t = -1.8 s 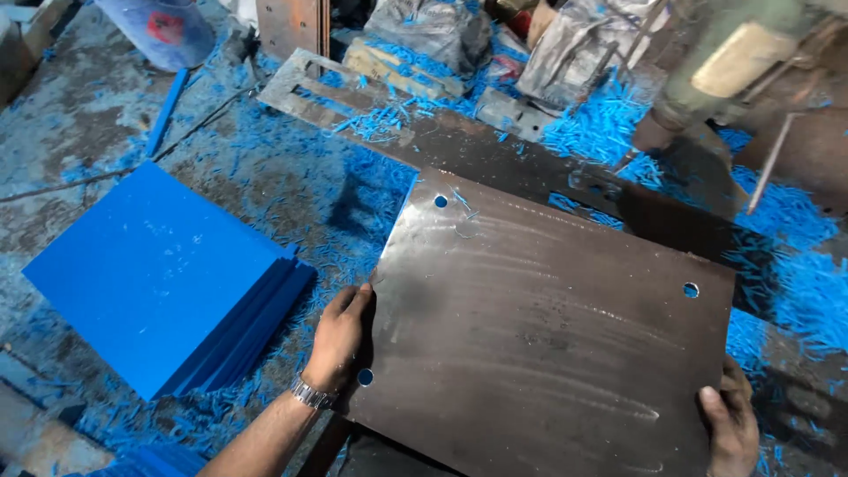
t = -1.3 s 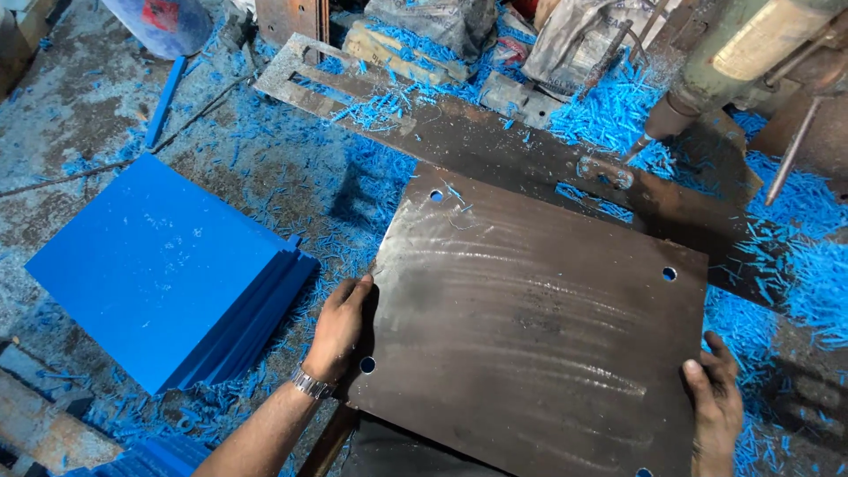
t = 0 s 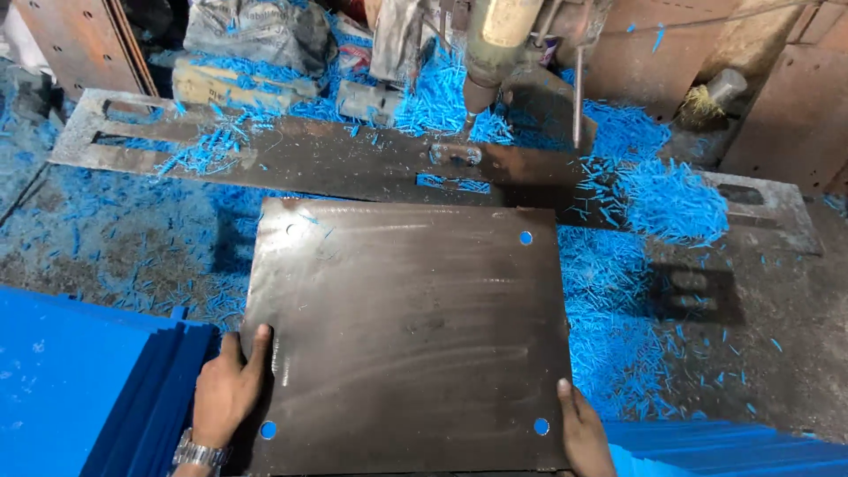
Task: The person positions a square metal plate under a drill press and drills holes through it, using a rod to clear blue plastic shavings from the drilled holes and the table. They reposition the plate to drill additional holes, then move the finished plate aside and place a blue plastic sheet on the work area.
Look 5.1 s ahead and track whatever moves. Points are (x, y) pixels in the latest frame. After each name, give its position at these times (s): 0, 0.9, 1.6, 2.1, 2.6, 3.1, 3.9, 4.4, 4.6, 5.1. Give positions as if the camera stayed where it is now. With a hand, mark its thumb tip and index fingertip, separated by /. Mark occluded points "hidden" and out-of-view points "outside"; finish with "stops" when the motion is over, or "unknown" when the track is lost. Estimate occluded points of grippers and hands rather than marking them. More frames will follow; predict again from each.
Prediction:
square dark metal plate with corner holes: (408, 334) (372, 275) stops
drill press feed lever: (596, 13) (596, 13) (596, 13) (596, 13) (596, 13) outside (587, 49) (580, 57) (577, 66) (568, 78)
left hand: (264, 336)/(237, 352) (241, 298)/(230, 322) (406, 204)/(376, 173) (446, 186)/(408, 146) (455, 182)/(403, 143) stops
right hand: (563, 392)/(560, 392) (526, 261)/(529, 282) (524, 254)/(529, 278) (528, 257)/(533, 282) (662, 93)/(693, 105) outside (642, 124)/(655, 109) (630, 131)/(640, 124) (622, 146)/(634, 139) (604, 165)/(608, 156)

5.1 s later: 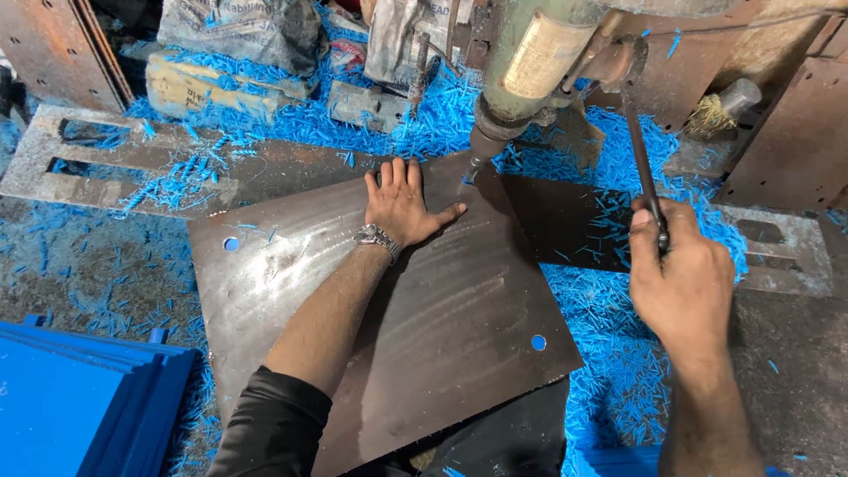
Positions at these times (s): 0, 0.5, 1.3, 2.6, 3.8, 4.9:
drill press feed lever: (643, 166) (671, 119) (639, 142) (629, 143) (617, 142) (603, 135)
right hand: (645, 222)/(647, 208) (670, 150)/(680, 199) (642, 191)/(630, 192) (633, 183)/(615, 189) (614, 189)/(599, 191) (590, 181)/(580, 185)

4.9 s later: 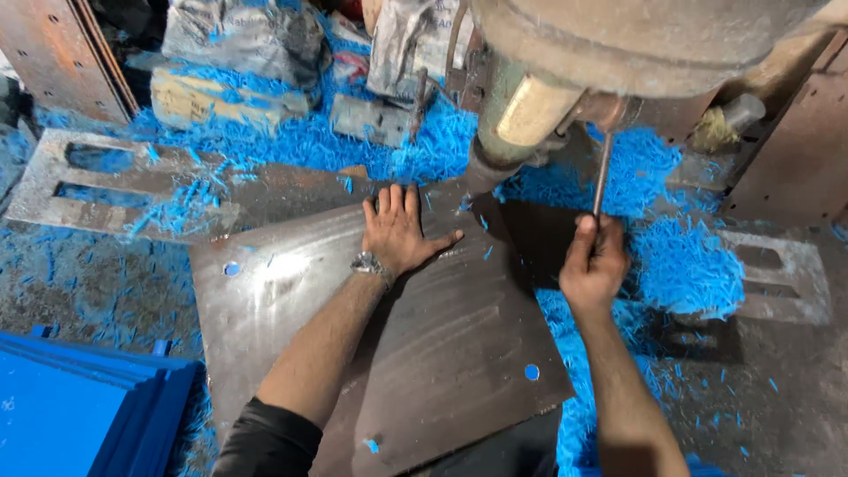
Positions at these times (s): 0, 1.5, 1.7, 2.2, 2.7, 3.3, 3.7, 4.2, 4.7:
drill press feed lever: (603, 179) (598, 179) (595, 178) (589, 174) (586, 172) (584, 168) (582, 164) (584, 159) (581, 156)
right hand: (589, 223)/(579, 225) (572, 199)/(569, 234) (575, 198)/(574, 234) (563, 188)/(555, 227) (566, 184)/(556, 213) (562, 175)/(554, 208) (552, 168)/(552, 199) (561, 168)/(560, 196) (557, 167)/(558, 194)

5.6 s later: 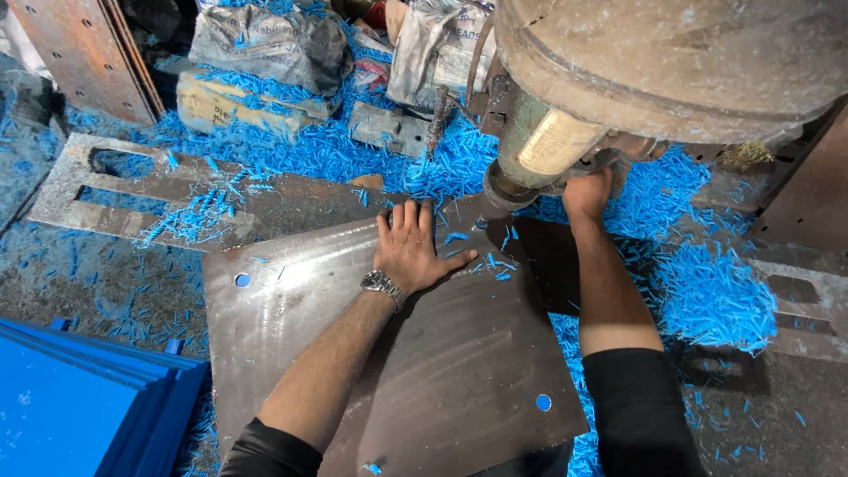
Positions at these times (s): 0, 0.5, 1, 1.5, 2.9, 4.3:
square dark metal plate with corner holes: (384, 354) (390, 354) (395, 356) (393, 358) (389, 360) (377, 391)
drill press feed lever: (603, 159) (610, 153) hidden hidden (790, 163) (804, 152)
left hand: (473, 258)/(426, 202) (475, 258)/(429, 202) (478, 258)/(431, 203) (476, 260)/(430, 204) (480, 268)/(427, 213) outside
right hand: (604, 161)/(591, 163) (610, 147)/(609, 136) (626, 150)/(611, 133) (626, 125)/(596, 101) outside (537, 414)/(566, 411)

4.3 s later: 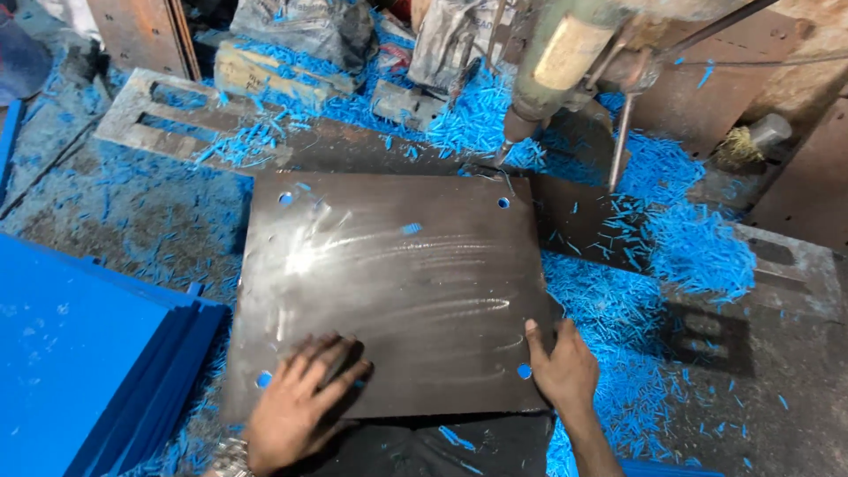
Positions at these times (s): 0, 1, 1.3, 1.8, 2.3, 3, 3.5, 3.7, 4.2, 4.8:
square dark metal plate with corner holes: (391, 291) (318, 295) (318, 292) (352, 319) (407, 301) (400, 303) (344, 290) (337, 295) (339, 287) (346, 293)
left hand: (353, 419)/(367, 359) (209, 271)/(188, 274) (211, 247)/(185, 258) (246, 284)/(226, 291) (302, 251)/(302, 256) (283, 279)/(279, 280) (219, 301)/(225, 305) (217, 308)/(221, 310) (219, 298)/(226, 299) (215, 265)/(212, 274)
right hand: (531, 329)/(558, 333) (416, 449)/(424, 398) (417, 440)/(417, 393) (458, 441)/(455, 436) (501, 432)/(500, 419) (499, 448)/(508, 410) (501, 406)/(480, 360) (481, 300)/(478, 290) (499, 209)/(515, 198) (480, 410)/(481, 361)

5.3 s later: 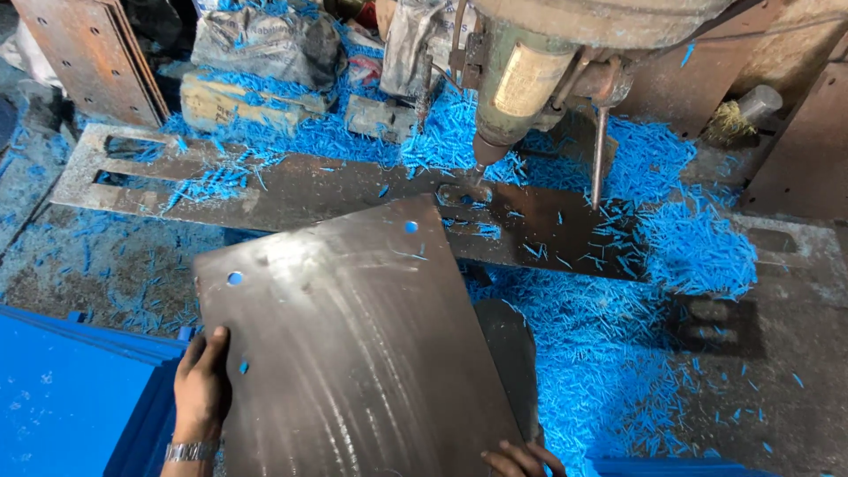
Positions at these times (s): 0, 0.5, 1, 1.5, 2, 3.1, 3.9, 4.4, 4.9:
square dark metal plate with corner holes: (360, 360) (401, 325) (406, 319) stops
drill press feed lever: (713, 25) (713, 25) (713, 25) (713, 25) (713, 25) (713, 25) (713, 25) (713, 45) (629, 144)
left hand: (217, 335)/(223, 329) (272, 262)/(268, 267) (283, 257)/(280, 258) (294, 252)/(262, 246) (453, 206)/(412, 158) (439, 187)/(412, 170) (458, 214)/(418, 161) stops
right hand: (491, 461)/(487, 456) (507, 464)/(519, 414) (526, 430)/(526, 414) (534, 424)/(532, 419) (531, 419)/(533, 420) (526, 435)/(526, 425) (685, 224)/(734, 194) (812, 21)/(801, 7) (653, 216)/(656, 195)

